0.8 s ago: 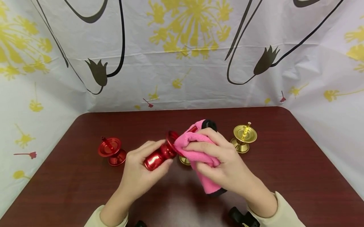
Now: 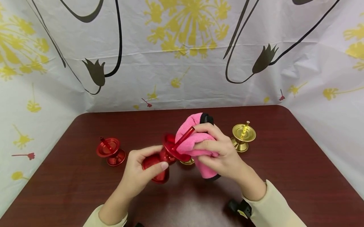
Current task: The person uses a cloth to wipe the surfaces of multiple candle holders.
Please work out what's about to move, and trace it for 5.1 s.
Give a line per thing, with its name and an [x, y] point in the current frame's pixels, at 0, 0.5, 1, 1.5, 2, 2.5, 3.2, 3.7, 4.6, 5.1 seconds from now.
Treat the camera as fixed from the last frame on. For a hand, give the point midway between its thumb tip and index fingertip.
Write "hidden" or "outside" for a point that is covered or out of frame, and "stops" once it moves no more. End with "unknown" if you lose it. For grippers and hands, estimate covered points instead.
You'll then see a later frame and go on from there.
pink cloth with black trim: [198, 144] [198, 147] [197, 141] [202, 151] [206, 157] [198, 156] [194, 161] [193, 158] stops
red metal candle holder: [168, 154] [167, 155] [176, 166] [174, 160] [170, 151] [170, 146] [167, 144] [170, 139] stops
left hand: [171, 155] [170, 156] [178, 167] [177, 160] [172, 152] [174, 150] [172, 150] [176, 150] [175, 152] [174, 153]
right hand: [196, 153] [198, 152] [196, 147] [197, 153] [195, 148] [198, 140] [191, 148] [189, 141] [189, 148] [186, 155]

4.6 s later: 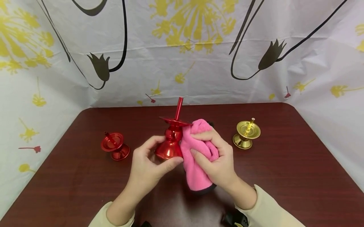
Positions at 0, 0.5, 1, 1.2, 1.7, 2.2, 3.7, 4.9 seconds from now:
pink cloth with black trim: [198, 154] [198, 155] [196, 156] [197, 156] [195, 149] [199, 151] [191, 142] [189, 138]
red metal candle holder: [173, 134] [173, 136] [172, 133] [174, 135] [176, 132] [171, 132] [169, 150] [178, 156]
left hand: [180, 148] [179, 149] [178, 148] [181, 150] [182, 151] [176, 144] [184, 153] [190, 157]
right hand: [194, 144] [191, 152] [191, 155] [192, 155] [190, 156] [193, 156] [186, 148] [187, 146]

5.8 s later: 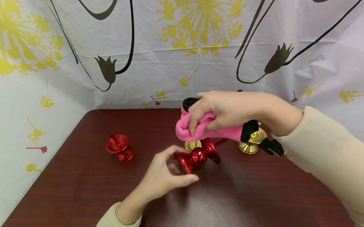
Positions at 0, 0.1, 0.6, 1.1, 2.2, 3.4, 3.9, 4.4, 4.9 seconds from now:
pink cloth with black trim: [206, 126] [207, 129] [208, 137] [214, 146] [221, 157] [226, 156] [222, 157] [213, 156] [207, 154]
red metal candle holder: [198, 156] [201, 158] [205, 167] [211, 174] [209, 172] [214, 176] [211, 173] [204, 154] [194, 140]
left hand: [197, 165] [198, 168] [201, 173] [197, 175] [195, 172] [201, 176] [200, 175] [191, 157] [186, 148]
right hand: [202, 134] [206, 138] [210, 147] [216, 150] [220, 153] [232, 155] [226, 155] [214, 143] [206, 133]

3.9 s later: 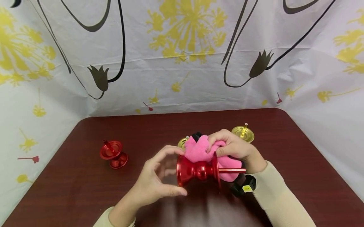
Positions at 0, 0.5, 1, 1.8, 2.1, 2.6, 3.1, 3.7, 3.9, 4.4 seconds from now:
pink cloth with black trim: [210, 155] [202, 155] [197, 154] [191, 153] [190, 153] [198, 154] [184, 158] [200, 144] [210, 137] [222, 130]
red metal candle holder: [200, 170] [193, 154] [184, 141] [169, 134] [162, 131] [170, 136] [157, 146] [155, 152] [159, 155] [155, 154]
left hand: [190, 173] [181, 157] [177, 149] [173, 146] [169, 144] [174, 147] [165, 152] [160, 156] [162, 160] [159, 158]
right hand: [214, 154] [203, 143] [195, 134] [190, 138] [187, 146] [196, 151] [181, 159] [197, 143] [207, 135] [219, 125]

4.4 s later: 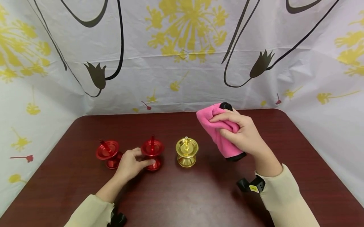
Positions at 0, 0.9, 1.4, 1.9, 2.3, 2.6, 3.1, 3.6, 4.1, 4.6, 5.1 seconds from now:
pink cloth with black trim: [221, 131] [233, 125] [228, 131] [213, 140] [209, 146] [208, 145] [208, 147] [211, 146] [214, 144] [215, 147] [210, 153]
gold metal candle holder: [187, 152] [187, 152] [187, 152] [187, 152] [187, 152] [187, 152] [187, 152] [189, 152] [186, 151] [180, 151] [176, 152]
left hand: [156, 159] [143, 161] [162, 166] [180, 160] [185, 157] [187, 157] [189, 158] [193, 157] [190, 153] [184, 154] [178, 158]
right hand: [219, 126] [232, 115] [224, 121] [208, 135] [201, 141] [200, 140] [200, 143] [205, 141] [210, 135] [207, 134] [202, 142]

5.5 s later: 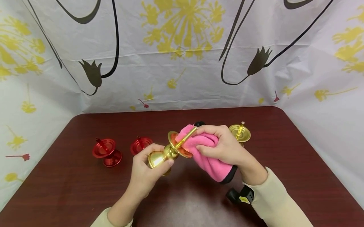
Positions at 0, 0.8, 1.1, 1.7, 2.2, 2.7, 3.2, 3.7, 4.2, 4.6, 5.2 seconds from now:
pink cloth with black trim: [208, 151] [214, 147] [215, 144] [201, 150] [202, 151] [206, 148] [208, 156] [209, 156] [205, 155] [196, 151] [200, 156]
gold metal candle holder: [171, 151] [167, 150] [165, 149] [160, 145] [162, 146] [167, 153] [173, 166] [178, 174] [176, 164] [169, 152] [168, 159]
left hand: [173, 157] [170, 155] [169, 154] [163, 150] [164, 152] [170, 157] [174, 171] [177, 178] [176, 168] [170, 158] [170, 165]
right hand: [197, 144] [206, 131] [208, 129] [198, 143] [194, 145] [201, 137] [199, 151] [208, 149] [201, 147] [190, 136] [192, 147]

